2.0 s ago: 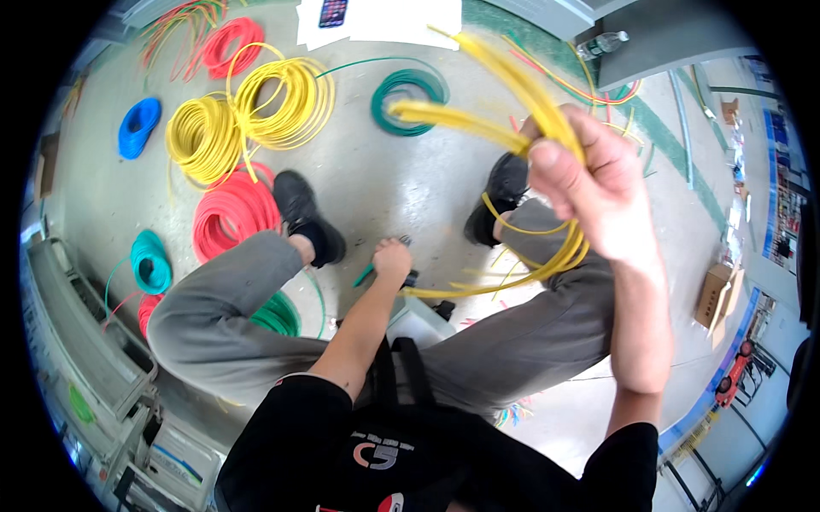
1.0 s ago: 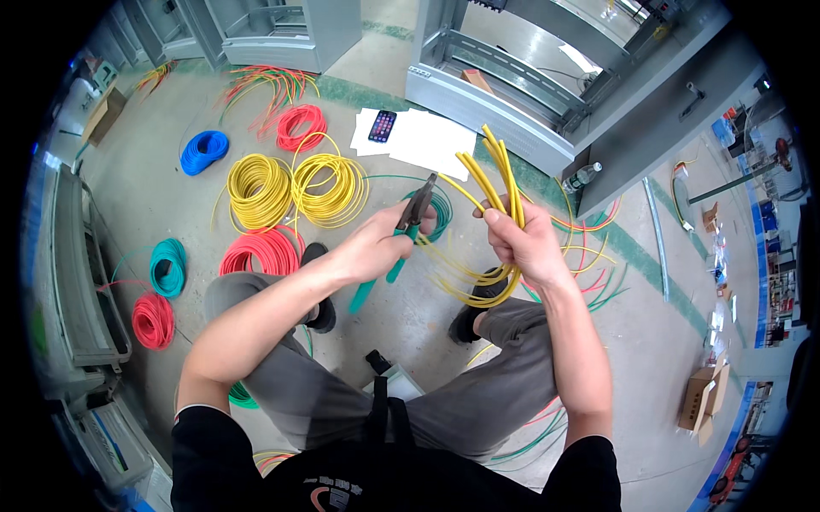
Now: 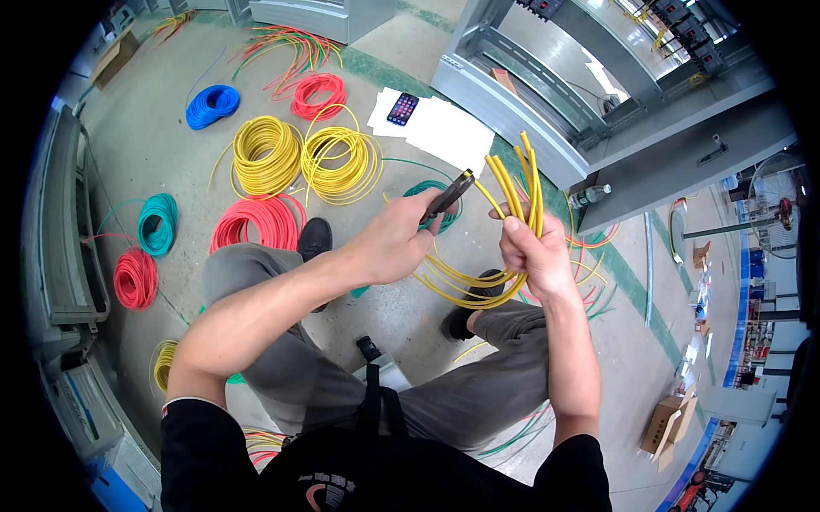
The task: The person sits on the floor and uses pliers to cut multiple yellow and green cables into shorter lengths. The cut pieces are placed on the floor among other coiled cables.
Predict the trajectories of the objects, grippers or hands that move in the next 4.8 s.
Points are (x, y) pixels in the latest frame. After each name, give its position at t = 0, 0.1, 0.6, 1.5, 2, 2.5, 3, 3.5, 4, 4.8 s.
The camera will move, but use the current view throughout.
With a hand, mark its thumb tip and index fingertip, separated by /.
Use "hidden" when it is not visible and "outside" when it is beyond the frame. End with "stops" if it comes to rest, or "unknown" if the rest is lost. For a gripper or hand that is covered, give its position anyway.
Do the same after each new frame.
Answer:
green-handled cutting pliers: (436, 209) (438, 211) (413, 193) (433, 213) (441, 207) (438, 214) (424, 226) (424, 231) (408, 203) (444, 216)
bunch of cut yellow cables: (525, 246) (530, 247) (524, 245) (527, 248) (530, 258) (536, 249) (534, 244) (520, 245) (526, 254) (515, 260)
left hand: (426, 236)/(448, 214) (427, 235)/(445, 215) (408, 221)/(437, 191) (417, 239)/(434, 230) (426, 215)/(451, 193) (431, 233)/(456, 212) (420, 245)/(442, 234) (426, 254)/(456, 231) (392, 219)/(417, 198) (424, 240)/(449, 220)
right hand: (507, 219)/(494, 214) (510, 221)/(496, 215) (513, 212)/(497, 211) (509, 222)/(497, 220) (517, 229)/(504, 246) (516, 213)/(507, 228) (505, 225)/(497, 230) (496, 221)/(483, 223) (510, 237)/(493, 242) (496, 246)/(471, 232)

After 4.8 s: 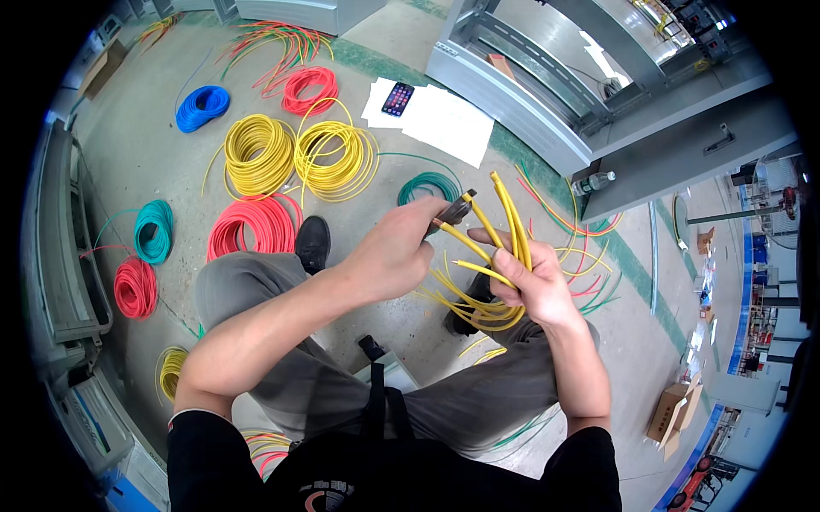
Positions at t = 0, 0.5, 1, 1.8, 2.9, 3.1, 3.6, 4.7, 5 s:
green-handled cutting pliers: (442, 219) (439, 225) (456, 221) (449, 222) (443, 215) (441, 219) (447, 216) (392, 202) (425, 194)
bunch of cut yellow cables: (519, 266) (531, 264) (541, 273) (512, 268) (502, 262) (498, 265) (506, 267) (534, 268) (496, 280)
left hand: (422, 245)/(448, 223) (422, 245)/(439, 231) (439, 229)/(456, 216) (433, 247)/(462, 223) (422, 238)/(443, 218) (421, 243)/(443, 220) (429, 227)/(441, 210) (392, 196)/(411, 158) (402, 212)/(432, 197)
right hand: (498, 252)/(472, 236) (512, 242)/(505, 266) (529, 240)/(516, 269) (503, 260)/(474, 280) (497, 245)/(490, 217) (495, 242)/(482, 218) (503, 242)/(482, 226) (528, 217)/(507, 202) (482, 250)/(463, 236)

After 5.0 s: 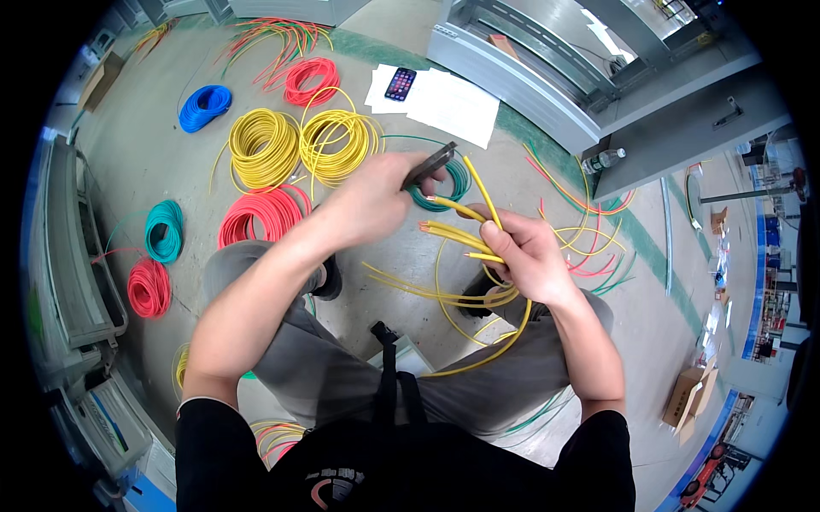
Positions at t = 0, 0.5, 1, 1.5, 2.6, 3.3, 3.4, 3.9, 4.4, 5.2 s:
green-handled cutting pliers: (422, 172) (422, 184) (429, 186) (361, 190) (503, 194) (451, 222) (448, 214) (450, 195) (450, 209) (467, 198)
bunch of cut yellow cables: (500, 256) (490, 256) (496, 264) (569, 270) (564, 218) (513, 198) (522, 193) (513, 203) (512, 214) (539, 230)
left hand: (400, 191)/(429, 174) (396, 200)/(425, 186) (390, 183)/(417, 170) (381, 171)/(384, 169) (532, 206)/(522, 205) (422, 240)/(446, 225) (415, 237)/(440, 222) (423, 223)/(443, 207) (434, 230)/(446, 223) (457, 215)/(474, 193)
right hand: (483, 225)/(464, 213) (474, 231)/(454, 220) (473, 240)/(454, 224) (581, 192)/(562, 189) (578, 162)/(559, 165) (487, 181)/(484, 175) (493, 180)/(490, 174) (482, 196)/(473, 189) (480, 207)/(476, 209) (511, 198)/(502, 215)

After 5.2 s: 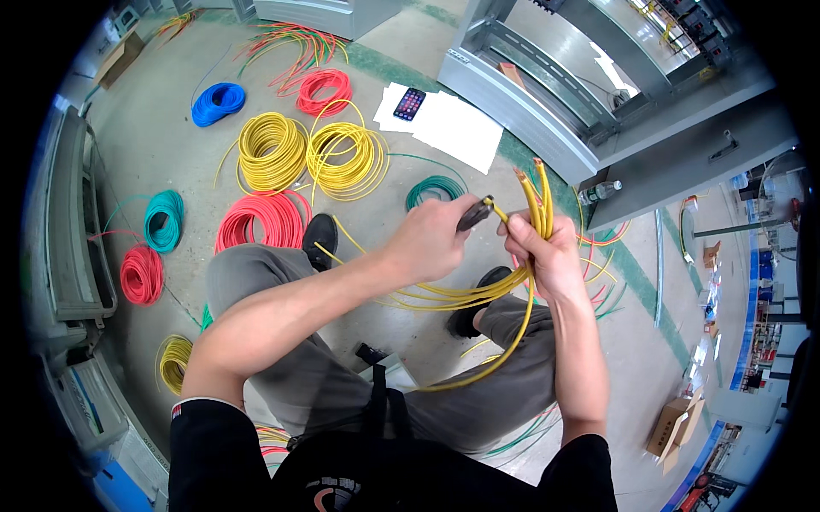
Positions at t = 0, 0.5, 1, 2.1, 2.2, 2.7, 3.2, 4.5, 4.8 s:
green-handled cutting pliers: (469, 216) (413, 259) (433, 207) (457, 191) (441, 233) (436, 225) (440, 215) hidden (362, 314)
bunch of cut yellow cables: (534, 250) (496, 222) (503, 219) (530, 244) (529, 234) (521, 220) (535, 217) (537, 255) (297, 131)
left hand: (458, 231)/(476, 212) (433, 255)/(453, 243) (421, 231)/(432, 225) (427, 212)/(453, 188) (435, 243)/(465, 218) (434, 237)/(459, 213) (429, 236)/(454, 215) (485, 285)/(472, 263) (289, 163)/(274, 157)
right hand: (511, 218)/(501, 233) (489, 220)/(483, 208) (491, 203)/(483, 191) (507, 200)/(491, 213) (504, 198)/(489, 210) (500, 192)/(489, 204) (505, 194)/(495, 205) (674, 149)/(665, 178) (580, 88)/(530, 85)

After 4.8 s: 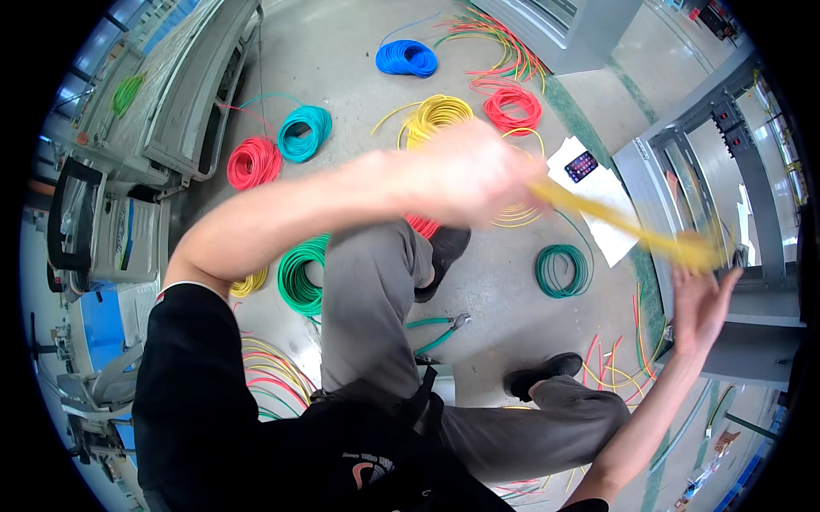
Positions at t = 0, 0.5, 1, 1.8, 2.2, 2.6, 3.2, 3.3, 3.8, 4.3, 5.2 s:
bunch of cut yellow cables: (577, 205) (333, 127) (347, 147) hidden hidden (353, 151) stops
bunch of cut green cables: (627, 433) (627, 433) (627, 433) (627, 433) (596, 432) (636, 466) (637, 381) (601, 361) (553, 345) (560, 327) (538, 328)
thin dark green cable piece: hidden hidden hidden (599, 426) (594, 430) (633, 468) (625, 370) (588, 348) (556, 325) (543, 353) (535, 330)
left hand: (528, 205)/(513, 187) (345, 121)/(338, 127) (348, 147)/(339, 141) (534, 249)/(529, 245) (498, 254)/(495, 254) (540, 240)/(532, 236) (556, 347)/(560, 334) (541, 356)/(541, 341) (497, 347)/(493, 343) (502, 328)/(499, 323) (464, 300)/(467, 303)
right hand: (734, 272)/(704, 242) (680, 332)/(674, 325) (591, 465)/(587, 467) (576, 425)/(573, 425) (582, 426)/(577, 429) (642, 465)/(640, 460) (634, 368)/(628, 358) (593, 345)/(587, 335) (521, 346)/(516, 345) (489, 369)/(485, 368) (491, 329)/(488, 332)

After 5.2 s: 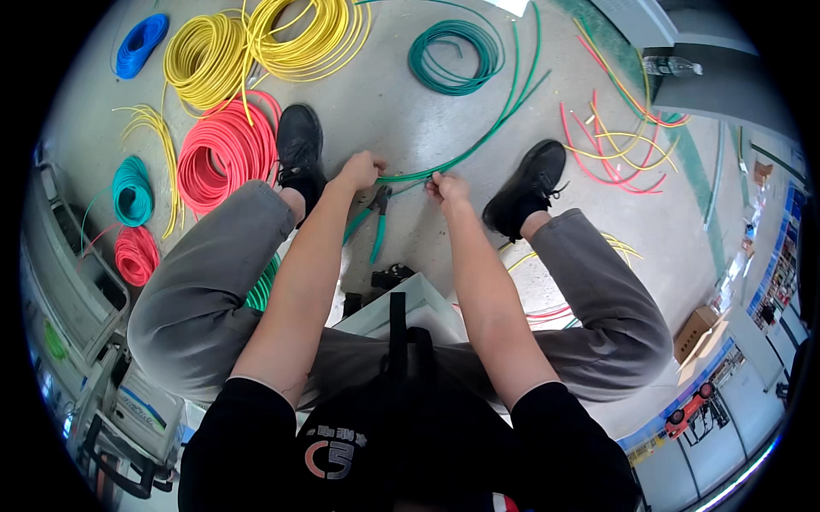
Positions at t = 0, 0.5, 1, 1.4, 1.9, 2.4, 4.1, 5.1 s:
bunch of cut green cables: (477, 145) (484, 142) (489, 136) (424, 154) stops
thin dark green cable piece: (479, 143) (490, 141) (489, 144) (597, 113) (710, 209) (701, 196) outside (398, 275)
long green cable running from a coil: (313, 254) (313, 254) (313, 254) (313, 254) (313, 254) (312, 264) (361, 156) (369, 211)
left hand: (376, 171)/(383, 168) (383, 185)/(384, 182) (373, 185)/(374, 184) (391, 106)/(394, 104) (129, 201)/(132, 200) (308, 291)/(314, 293) unknown
right hand: (432, 173)/(431, 179) (424, 179)/(428, 184) (431, 179)/(437, 176) (538, 119)/(542, 116) (772, 221)/(759, 192) (729, 213)/(712, 170) outside (393, 257)/(347, 242)

